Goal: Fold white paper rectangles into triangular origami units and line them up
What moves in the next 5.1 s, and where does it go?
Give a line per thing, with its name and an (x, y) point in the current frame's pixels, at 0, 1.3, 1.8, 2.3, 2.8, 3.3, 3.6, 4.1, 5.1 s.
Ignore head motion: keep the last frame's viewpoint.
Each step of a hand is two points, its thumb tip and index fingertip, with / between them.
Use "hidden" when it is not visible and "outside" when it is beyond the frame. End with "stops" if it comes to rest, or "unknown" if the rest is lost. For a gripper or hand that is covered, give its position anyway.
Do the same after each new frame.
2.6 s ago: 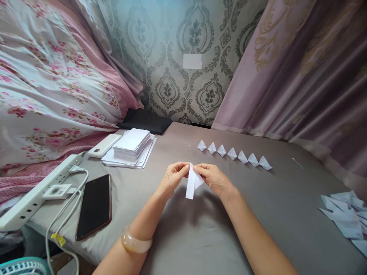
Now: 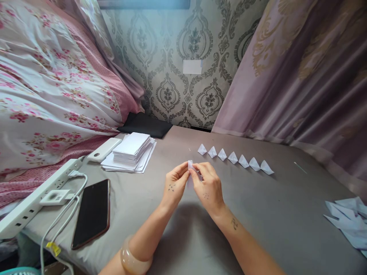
folded white paper: (190, 172) (187, 172) (186, 169) (193, 177) (193, 180) (193, 182) (193, 181) (188, 184) (188, 187)
left hand: (193, 171)/(192, 162) (186, 167)/(185, 173) (186, 164)/(189, 169) (193, 170)/(193, 167) (191, 169)/(191, 167) (190, 168)/(189, 166) (188, 168)/(187, 168) (186, 166)/(186, 167) (190, 169)/(188, 171)
right hand: (194, 169)/(191, 167) (188, 174)/(186, 176) (190, 172)/(188, 173) (193, 168)/(191, 170) (193, 171)/(189, 174) (191, 171)/(192, 165) (190, 171)/(190, 166) (191, 174)/(183, 166) (189, 172)/(187, 174)

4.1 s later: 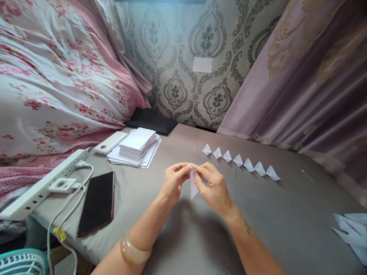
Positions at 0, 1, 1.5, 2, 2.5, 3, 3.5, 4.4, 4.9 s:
folded white paper: (194, 183) (194, 186) (208, 179) (209, 179) (203, 179) (195, 168) (195, 171) (194, 172) (194, 177)
left hand: (193, 166)/(192, 167) (196, 169)/(193, 171) (204, 178)/(205, 177) (206, 179)/(206, 178) (203, 181)/(203, 174) (194, 176)/(197, 169) (193, 176)/(196, 166) (195, 176)/(201, 168) (195, 166)/(197, 166)
right hand: (198, 173)/(189, 165) (195, 172)/(192, 174) (209, 167)/(209, 169) (210, 167)/(210, 168) (204, 168)/(200, 170) (191, 175)/(198, 158) (196, 176)/(196, 161) (200, 174)/(194, 163) (201, 170)/(195, 168)

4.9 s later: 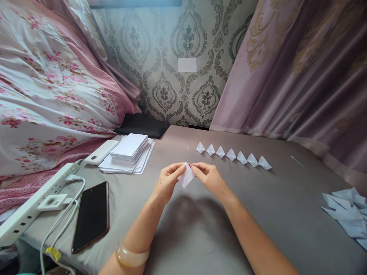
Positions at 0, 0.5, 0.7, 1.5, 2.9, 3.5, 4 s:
folded white paper: (186, 176) (188, 177) (190, 175) (205, 187) stops
left hand: (186, 166)/(188, 165) (188, 168)/(189, 169) (189, 171)/(191, 173) (202, 185)/(202, 187) (201, 191)/(202, 188) (200, 187)/(201, 188) (199, 182)/(199, 186)
right hand: (192, 168)/(188, 167) (189, 170)/(187, 173) (191, 170)/(191, 175) (207, 188)/(206, 188) (216, 198)/(205, 191) (213, 189)/(209, 192) (213, 186)/(211, 191)

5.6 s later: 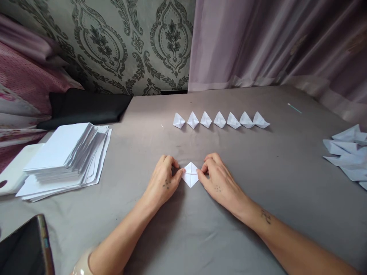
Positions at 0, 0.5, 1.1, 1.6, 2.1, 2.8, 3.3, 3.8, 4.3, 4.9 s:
left hand: (182, 169)/(179, 169) (182, 171)/(192, 171) (179, 170)/(178, 168) (183, 174)/(181, 173) (189, 177)/(185, 165) (185, 178)/(182, 178) (183, 178)/(182, 180) (180, 177)/(179, 180) (178, 174)/(178, 178) (179, 173)/(176, 178)
right hand: (201, 170)/(204, 173) (209, 166)/(206, 164) (191, 186)/(186, 171) (192, 172)/(189, 170) (190, 172)/(190, 168) (192, 172)/(191, 175) (198, 176)/(195, 179) (196, 174)/(196, 180) (196, 171)/(199, 178) (195, 169)/(199, 177)

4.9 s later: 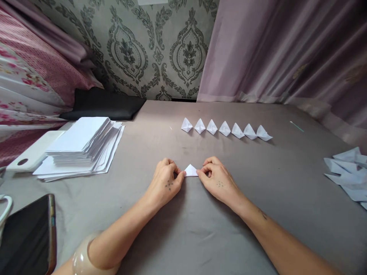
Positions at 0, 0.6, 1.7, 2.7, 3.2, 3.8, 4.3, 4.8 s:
folded white paper: (191, 171) (190, 171) (191, 170) (188, 171) (190, 171) (195, 176) (201, 186) (193, 168)
left hand: (183, 172)/(180, 177) (182, 172)/(184, 171) (183, 173)/(195, 173) (180, 173)/(176, 175) (186, 175)/(182, 175) (195, 177)/(192, 174) (200, 185)/(197, 184) (191, 177)/(189, 170)
right hand: (199, 170)/(202, 178) (199, 171)/(205, 175) (206, 186)/(190, 174) (194, 185)/(188, 169) (194, 172)/(191, 164) (198, 178)/(195, 170) (203, 177)/(198, 178) (206, 177)/(198, 162)

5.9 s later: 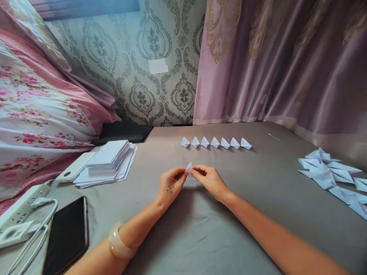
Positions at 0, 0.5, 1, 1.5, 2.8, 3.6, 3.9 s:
folded white paper: (189, 169) (190, 174) (191, 180) (188, 168) (193, 171) (192, 177) (191, 179)
left hand: (189, 174)/(189, 173) (189, 170)/(186, 182) (192, 180)/(188, 184) (189, 173)/(184, 162) (192, 175)/(192, 176) (186, 171)/(186, 177) (186, 182)/(193, 181)
right hand: (190, 170)/(189, 172) (194, 173)/(191, 177) (195, 180)/(194, 183) (190, 172)/(193, 168) (193, 166)/(192, 172) (192, 174)/(195, 181) (194, 175)/(194, 173)

